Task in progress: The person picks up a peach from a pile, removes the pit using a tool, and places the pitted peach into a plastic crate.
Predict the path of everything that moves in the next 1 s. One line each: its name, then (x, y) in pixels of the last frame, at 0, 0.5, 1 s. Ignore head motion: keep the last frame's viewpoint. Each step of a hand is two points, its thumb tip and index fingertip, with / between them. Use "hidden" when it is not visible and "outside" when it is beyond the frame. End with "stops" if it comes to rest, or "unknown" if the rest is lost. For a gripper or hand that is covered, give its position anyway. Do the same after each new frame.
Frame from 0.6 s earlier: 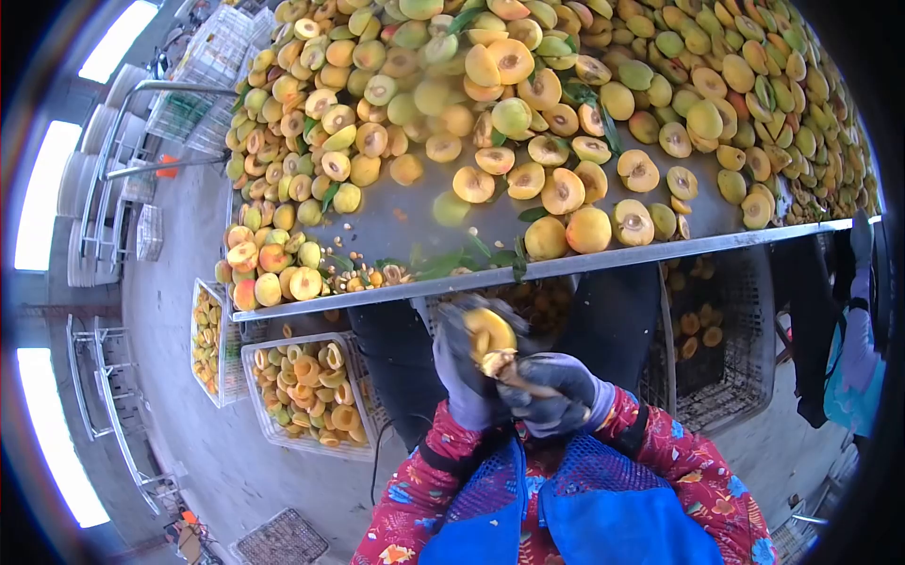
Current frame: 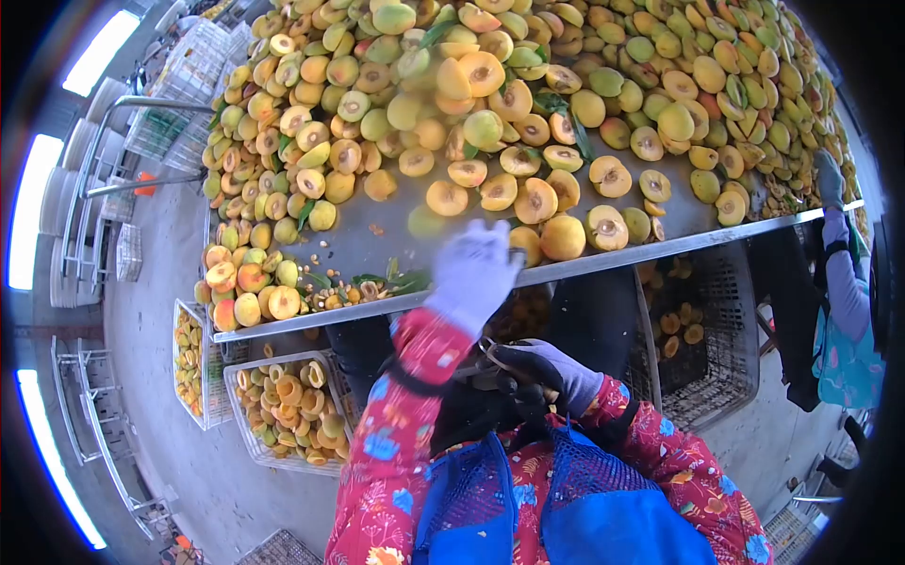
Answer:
yellow peach half: (523, 246) (439, 277) (463, 351)
metal pitting tool: (496, 357) (526, 344) (486, 367)
left hand: (519, 256)/(498, 229) (416, 285)/(431, 256) (430, 336)/(458, 314)
right hand: (499, 346)/(496, 375) (527, 359)/(527, 353) (486, 386)/(509, 368)

